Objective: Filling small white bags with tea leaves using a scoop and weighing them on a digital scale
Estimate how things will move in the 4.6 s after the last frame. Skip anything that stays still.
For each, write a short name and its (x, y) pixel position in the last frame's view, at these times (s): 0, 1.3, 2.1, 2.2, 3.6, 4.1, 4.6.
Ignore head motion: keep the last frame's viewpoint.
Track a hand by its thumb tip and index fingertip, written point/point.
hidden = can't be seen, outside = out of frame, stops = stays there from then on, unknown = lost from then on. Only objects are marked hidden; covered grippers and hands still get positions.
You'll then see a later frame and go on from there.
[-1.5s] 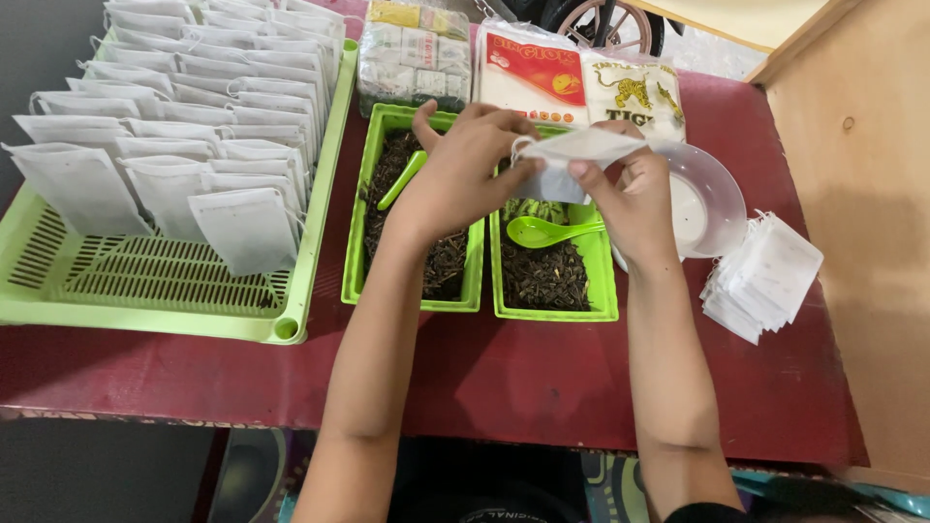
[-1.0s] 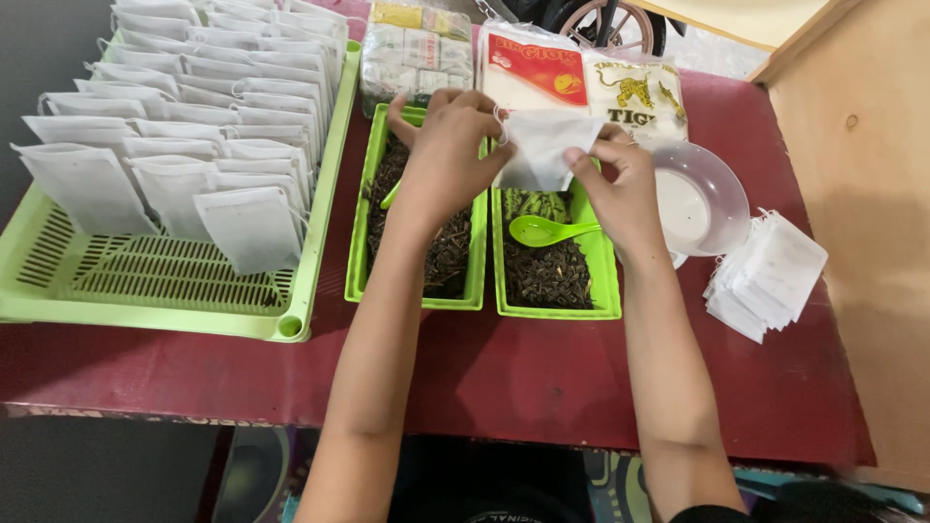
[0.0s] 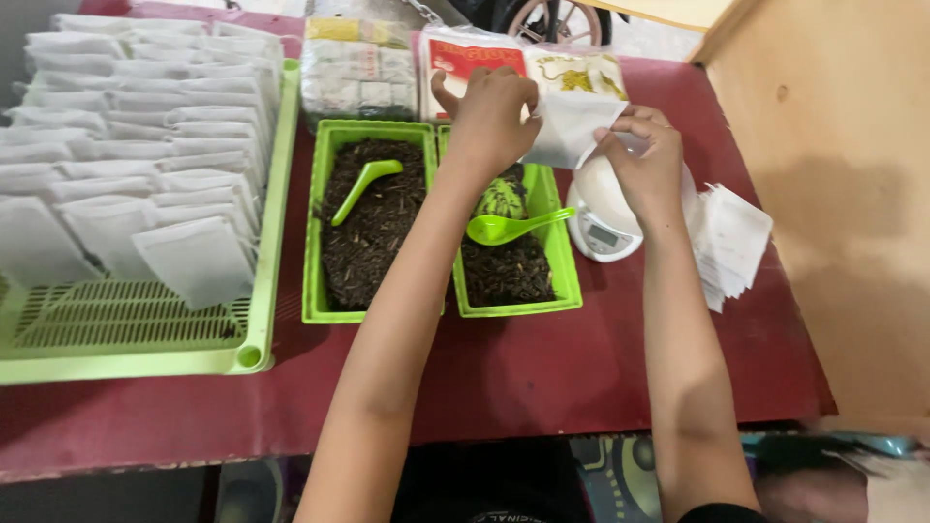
small white filter bag: (573, 128) (643, 135) (646, 136) (649, 137) (340, 115) (62, 196) (124, 254)
left hand: (534, 119)/(534, 120) (620, 98)/(601, 108) (638, 116)/(618, 115) (637, 122)/(623, 115) (300, 98)/(292, 92) outside (63, 251)/(46, 245)
right hand: (598, 132)/(603, 129) (709, 157)/(703, 150) (686, 138)/(675, 137) (680, 134)/(674, 130) (380, 113)/(391, 118) (110, 192)/(112, 184) (133, 236)/(125, 224)

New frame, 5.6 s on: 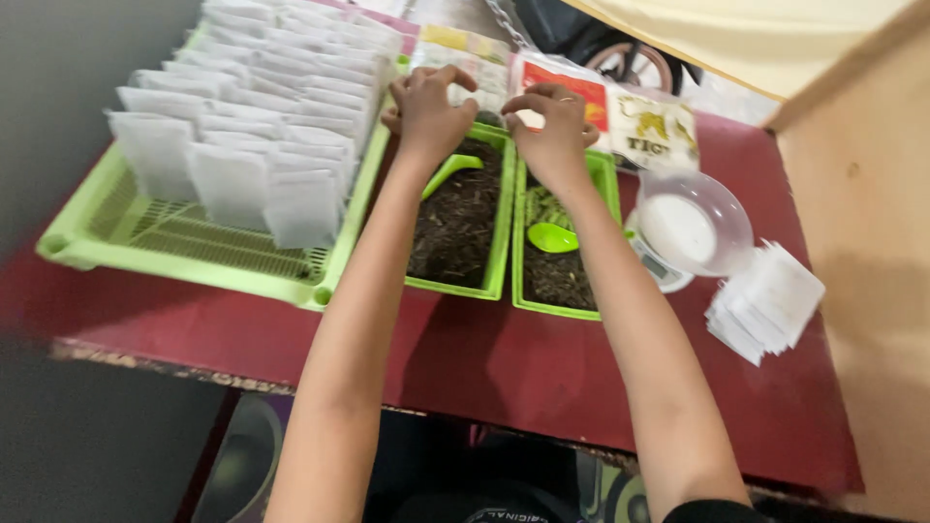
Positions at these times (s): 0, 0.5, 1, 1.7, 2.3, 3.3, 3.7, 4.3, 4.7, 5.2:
small white filter bag: (782, 292) (782, 292) (782, 292) (785, 256) (663, 154) (571, 160) (566, 175) (562, 174) (564, 160) (560, 155)
left hand: (469, 105)/(474, 91) (691, 171)/(694, 163) (769, 222)/(778, 229) (781, 229)/(776, 231) (657, 115)/(660, 124) (555, 138)/(553, 131) (560, 151)/(559, 130) (559, 152)/(560, 151) (552, 159)/(554, 165) (537, 146)/(531, 144)
right hand: (509, 117)/(503, 112) (715, 186)/(712, 179) (785, 264)/(797, 265) (804, 235)/(811, 237) (665, 144)/(668, 122) (611, 130)/(609, 132) (593, 150)/(595, 151) (601, 138)/(579, 149) (574, 173)/(566, 156) (594, 147)/(599, 144)

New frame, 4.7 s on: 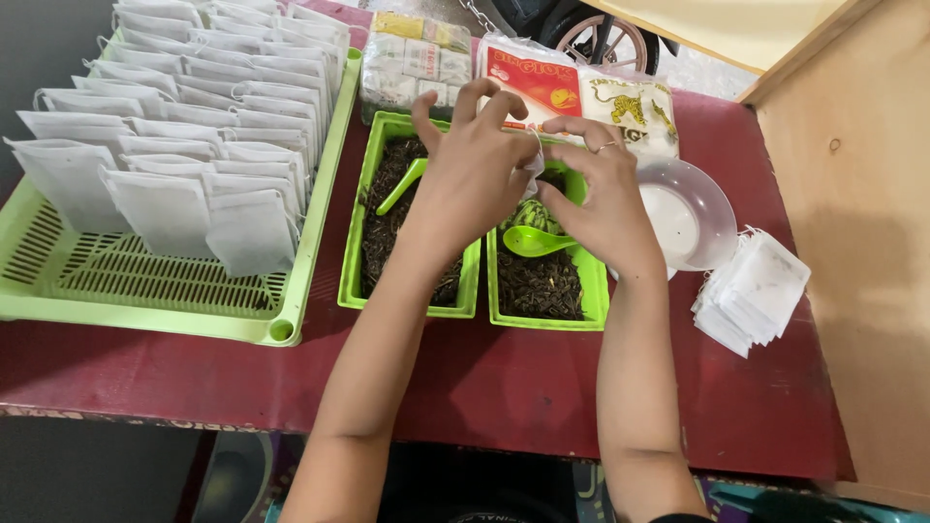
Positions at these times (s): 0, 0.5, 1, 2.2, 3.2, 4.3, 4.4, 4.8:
small white filter bag: (532, 171) (527, 166) (531, 174) (554, 156) (522, 147) (525, 157) (525, 158) (519, 165)
green plastic scoop: (542, 241) (542, 241) (542, 241) (542, 241) (544, 239) (526, 218) (528, 233) (558, 223)
left hand: (519, 170)/(522, 176) (501, 158)/(494, 156) (524, 180)/(504, 169) (544, 211)/(543, 164) (490, 182)/(482, 148) (490, 184)/(488, 160) (489, 187)/(488, 158) (480, 191)/(473, 175)
right hand: (544, 185)/(534, 167) (564, 155)/(570, 151) (569, 147)/(575, 147) (578, 152)/(578, 146) (577, 244)/(574, 239) (534, 205)/(541, 205) (538, 217)/(536, 216) (581, 198)/(588, 205)

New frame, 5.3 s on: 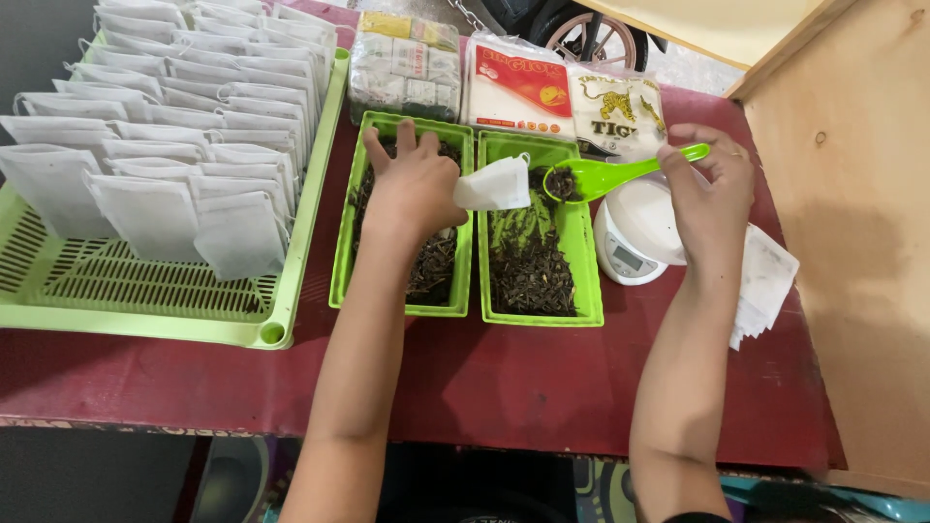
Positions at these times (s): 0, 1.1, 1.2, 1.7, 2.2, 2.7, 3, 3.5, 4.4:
green plastic scoop: (603, 174) (604, 138) (627, 129) (539, 207) (528, 238) (580, 193) (595, 159) (589, 140) (528, 240)
left hand: (458, 212)/(442, 193) (490, 216)/(473, 209) (480, 210)/(454, 212) (466, 197)/(445, 197) (475, 196)/(456, 190) (474, 207)/(449, 198) (492, 220)/(470, 206) (486, 214)/(465, 201) (468, 203)/(448, 197)
right hand: (664, 151)/(661, 159) (682, 173)/(663, 142) (705, 143)/(688, 136) (558, 196)/(562, 191) (546, 218)/(548, 219) (628, 160)/(626, 169) (659, 148)/(651, 149) (657, 155)/(644, 141) (546, 214)/(560, 222)

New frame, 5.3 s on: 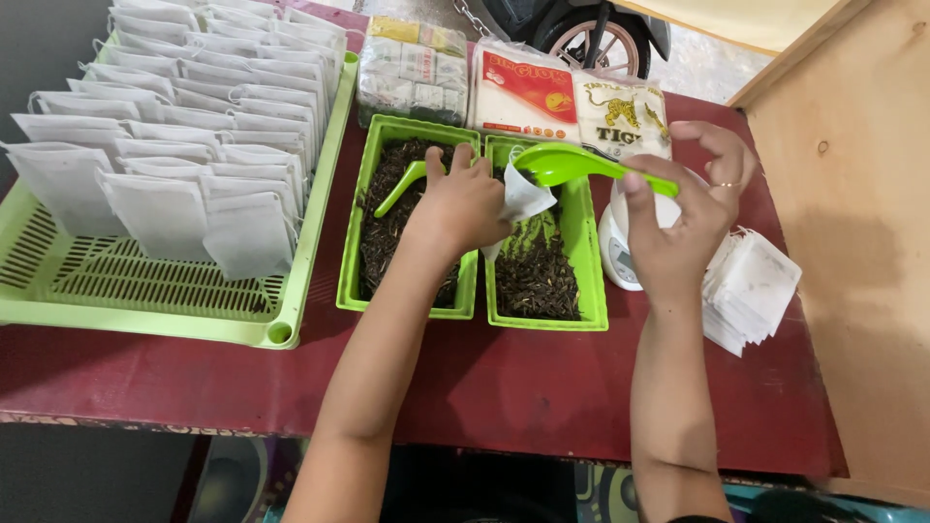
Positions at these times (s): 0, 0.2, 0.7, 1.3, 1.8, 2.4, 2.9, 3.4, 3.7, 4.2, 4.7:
small white filter bag: (522, 195) (517, 185) (496, 166) (503, 168) (535, 172) (551, 171) (557, 128) (569, 123) (562, 137) (570, 140) (555, 186)
green plastic scoop: (584, 164) (581, 160) (536, 228) (533, 240) stops
left hand: (506, 225)/(484, 211) (506, 221)/(477, 206) (480, 198)/(459, 186) (486, 201)/(467, 188) (506, 201)/(510, 161) (528, 237)/(517, 186) (528, 195)/(521, 174) (528, 180)/(513, 182) (537, 190)/(523, 169) (526, 193)/(501, 195) (536, 207)/(514, 182)
right hand: (630, 176)/(626, 163) (640, 175)/(629, 162) (557, 196)/(571, 207) (573, 227)/(573, 216) (573, 178)/(573, 181) (595, 160)/(594, 172) (555, 183)/(554, 172) (552, 183)/(556, 170) (547, 181)/(542, 171) (564, 167)/(557, 156) (558, 174)/(561, 172)

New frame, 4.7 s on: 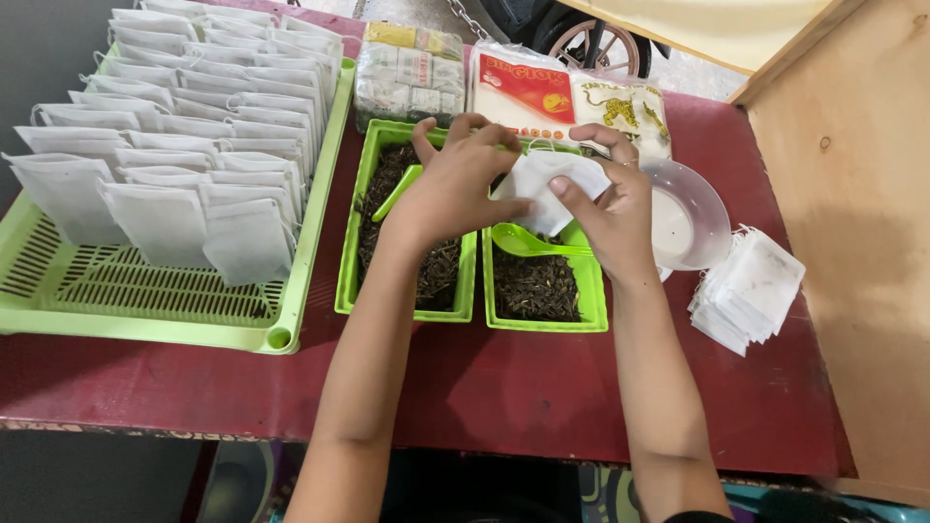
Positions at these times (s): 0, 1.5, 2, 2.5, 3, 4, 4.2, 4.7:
small white filter bag: (549, 189) (541, 194) (531, 198) (538, 187) (544, 178) (525, 166) stops
green plastic scoop: (530, 243) (530, 243) (530, 243) (530, 243) (530, 243) (542, 235) (542, 215) (518, 205)
left hand: (531, 210)/(510, 186) (540, 193)/(529, 177) (530, 174)/(521, 171) (552, 216)/(544, 143) (514, 223)/(510, 192) (494, 207)/(478, 180) stops
right hand: (551, 177)/(555, 175) (551, 181)/(554, 172) (565, 176)/(576, 169) (566, 176)/(572, 168) (592, 170)/(590, 151) (579, 218)/(584, 212) (575, 198)/(578, 192) (545, 212)/(556, 209)

